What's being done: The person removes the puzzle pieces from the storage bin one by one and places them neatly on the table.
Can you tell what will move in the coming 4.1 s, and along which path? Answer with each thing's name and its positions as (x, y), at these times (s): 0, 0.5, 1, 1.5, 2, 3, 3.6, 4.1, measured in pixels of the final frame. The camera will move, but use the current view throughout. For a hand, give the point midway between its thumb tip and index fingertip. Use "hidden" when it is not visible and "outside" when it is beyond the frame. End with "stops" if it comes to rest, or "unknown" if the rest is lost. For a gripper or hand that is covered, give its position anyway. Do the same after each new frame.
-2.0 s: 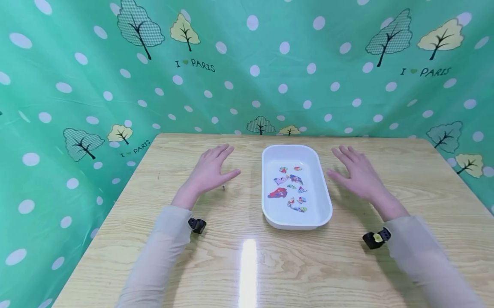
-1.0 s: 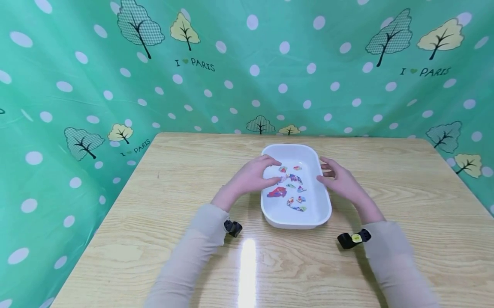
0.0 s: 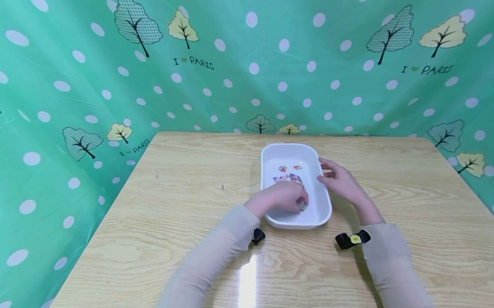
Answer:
slim blue-yellow puzzle piece: (303, 207) (303, 210) (304, 209) (300, 198) (282, 169) (247, 164) (244, 170) (245, 169)
left hand: (301, 210) (301, 212) (300, 212) (296, 198) (278, 173) (244, 161) (242, 167) (241, 168)

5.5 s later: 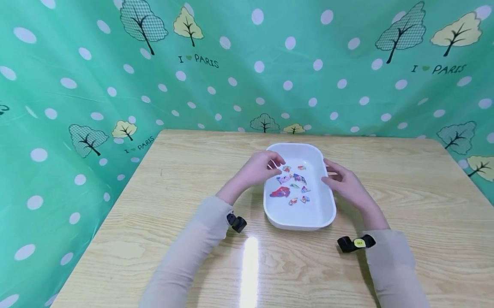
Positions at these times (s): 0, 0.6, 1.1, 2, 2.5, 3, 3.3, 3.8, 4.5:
large red puzzle piece: (280, 192) (280, 192) (281, 194) (284, 191) (285, 190) (288, 186) (290, 180) (282, 166) (248, 161)
left hand: (281, 169) (289, 187) (283, 194) (287, 191) (289, 189) (293, 184) (293, 176) (280, 160) (243, 154)

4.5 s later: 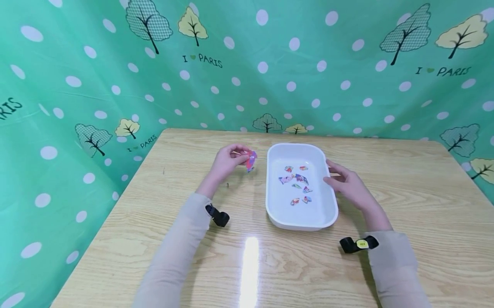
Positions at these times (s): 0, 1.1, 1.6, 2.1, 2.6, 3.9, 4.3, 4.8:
large red puzzle piece: (251, 161) (241, 166) stops
left hand: (246, 154) (235, 162) (235, 161) (245, 160) (272, 162) (307, 202) (306, 202) (305, 195)

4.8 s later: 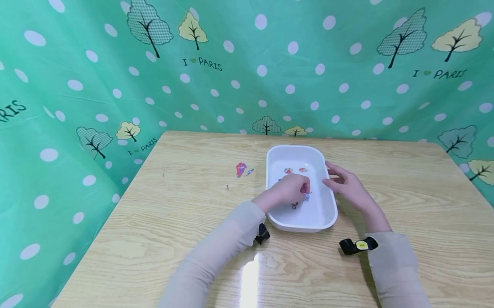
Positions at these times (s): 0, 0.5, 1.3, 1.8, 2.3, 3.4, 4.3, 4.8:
small blue-pink puzzle piece: (306, 196) (301, 180) (251, 159) (235, 162) (230, 167) stops
left hand: (305, 196) (297, 181) (248, 159) (231, 161) (226, 165) (228, 162) (279, 165) (299, 187)

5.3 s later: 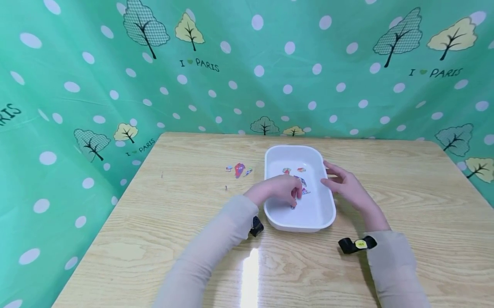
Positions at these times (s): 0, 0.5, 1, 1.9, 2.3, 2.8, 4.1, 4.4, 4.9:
small orange puzzle piece: (293, 205) (295, 206) (295, 207) (297, 205) (295, 191) (275, 168) (222, 167) stops
left hand: (295, 203) (295, 206) (291, 207) (294, 207) (291, 192) (271, 170) (217, 167) stops

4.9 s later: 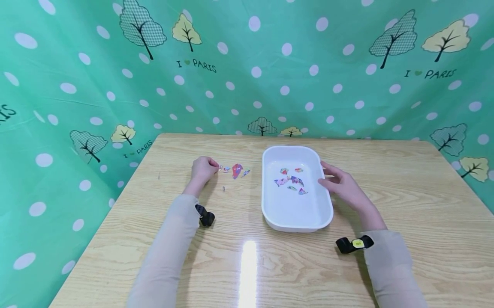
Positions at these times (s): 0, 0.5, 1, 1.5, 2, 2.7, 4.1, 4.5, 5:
small purple puzzle piece: (303, 192) (303, 192) (303, 192) (303, 192) (303, 192) (302, 189) (299, 183) (298, 175) (281, 162)
left hand: (214, 168) (219, 165) (245, 160) (278, 165) (299, 182) (300, 193) (296, 183) (294, 176) (279, 162)

